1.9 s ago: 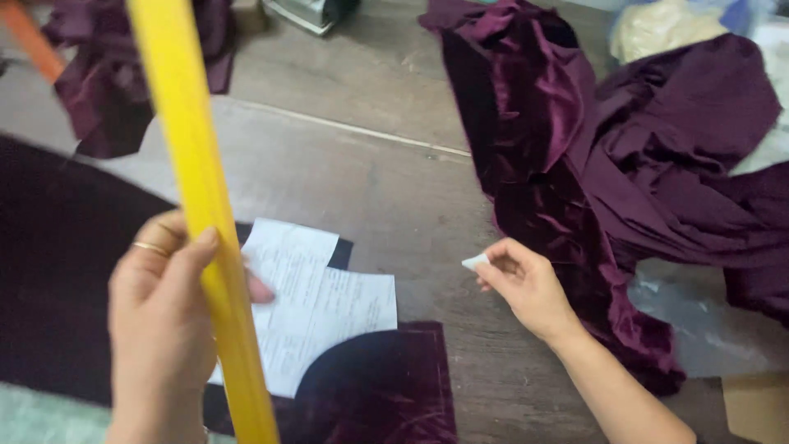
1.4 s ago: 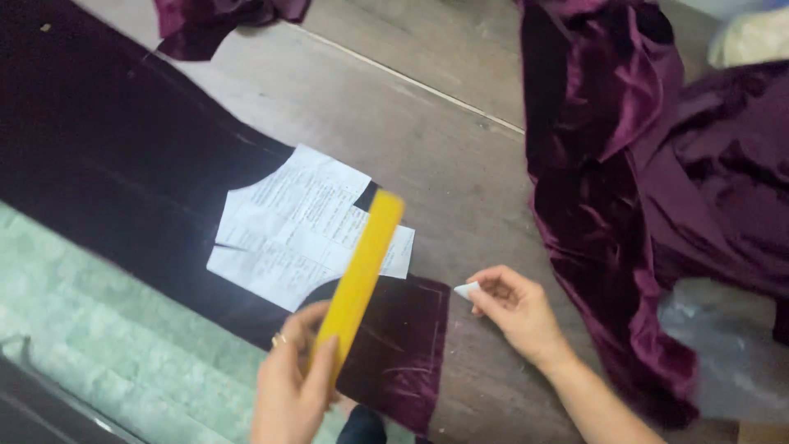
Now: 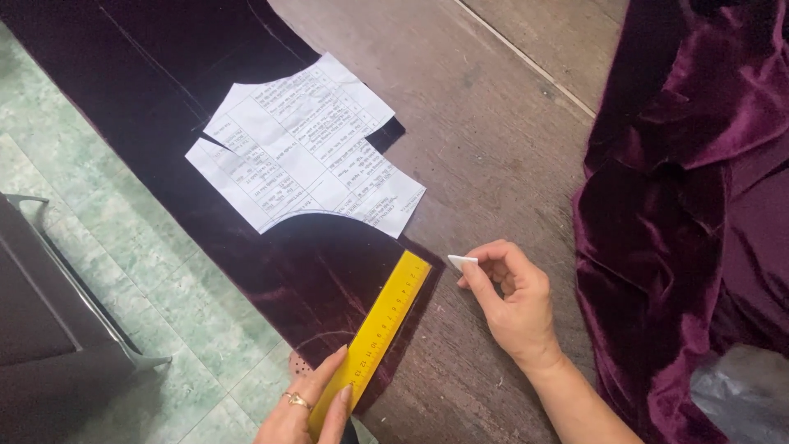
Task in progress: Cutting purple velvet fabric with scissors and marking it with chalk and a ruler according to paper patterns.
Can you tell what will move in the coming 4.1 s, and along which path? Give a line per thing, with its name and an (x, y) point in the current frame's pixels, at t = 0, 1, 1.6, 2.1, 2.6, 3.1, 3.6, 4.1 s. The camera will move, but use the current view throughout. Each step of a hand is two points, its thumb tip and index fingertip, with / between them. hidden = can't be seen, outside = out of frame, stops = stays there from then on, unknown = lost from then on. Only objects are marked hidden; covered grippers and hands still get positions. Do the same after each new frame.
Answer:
white tailor's chalk: (461, 261) (462, 263) (462, 261) (418, 308) (410, 322) (414, 321) stops
right hand: (465, 266)/(466, 266) (466, 268)/(466, 268) (463, 269)/(466, 266) (421, 311)/(420, 309) (412, 326)/(413, 326) (417, 323)/(419, 327) stops

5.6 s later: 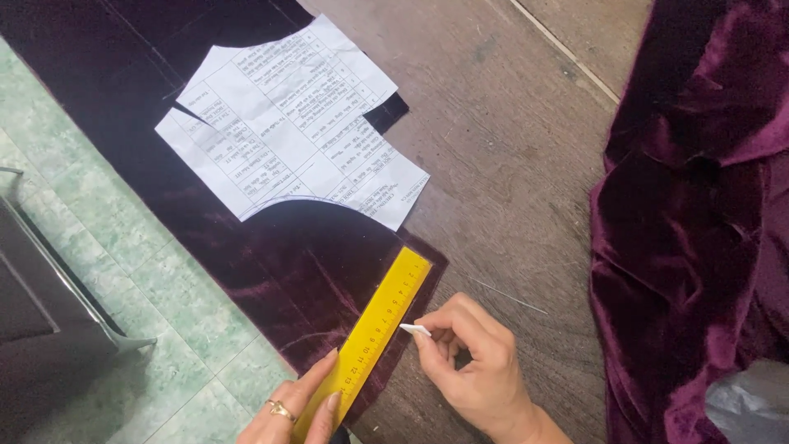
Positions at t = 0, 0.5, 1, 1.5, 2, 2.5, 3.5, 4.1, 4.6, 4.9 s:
yellow ruler: (367, 339) (369, 339) (366, 339) (352, 338) (343, 285) (349, 284) (522, 183) (566, 220) (563, 212) (563, 212)
white tailor's chalk: (414, 329) (409, 330) (406, 329) (428, 340) (402, 328) (399, 328) (532, 301) (545, 263) (496, 296) (487, 304)
left hand: (345, 408)/(335, 357) (337, 397)/(337, 349) (337, 393)/(336, 345) (326, 399)/(324, 344) (379, 313)/(354, 255) (388, 312)/(358, 251) (438, 167)/(396, 102) (222, 85)/(189, 47) (224, 80)/(196, 43) (221, 82)/(200, 51)
right hand: (416, 332)/(418, 337) (411, 334)/(410, 337) (408, 333)/(410, 339) (429, 344)/(434, 356) (406, 331)/(410, 341) (403, 332)/(405, 338) (531, 303)/(537, 312) (552, 269)/(553, 274) (498, 303)/(500, 308) (492, 309)/(495, 308)

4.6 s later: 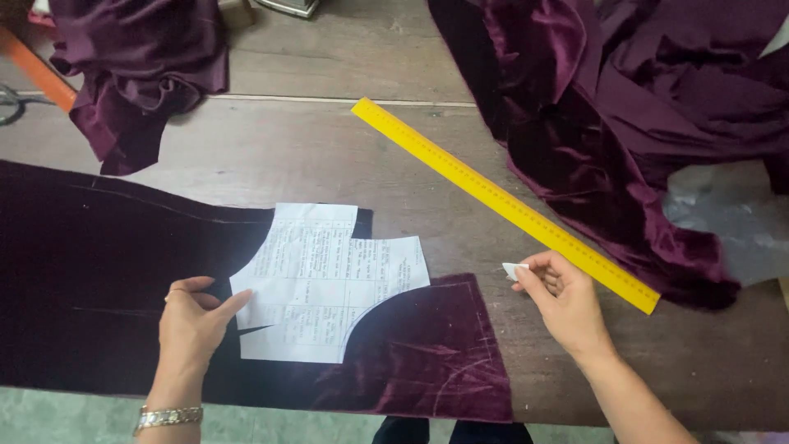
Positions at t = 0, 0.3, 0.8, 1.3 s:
white tailor's chalk: (514, 270) (513, 279) (513, 283) (530, 283)
white printed paper pattern: (318, 279) (320, 280) (321, 279) (330, 309)
left hand: (250, 293)/(210, 287) (250, 296)/(219, 290) (246, 285)/(226, 288) (251, 329)/(246, 307)
right hand: (519, 273)/(522, 275) (519, 279)/(519, 277) (519, 285)/(523, 290) (537, 287)/(537, 288)

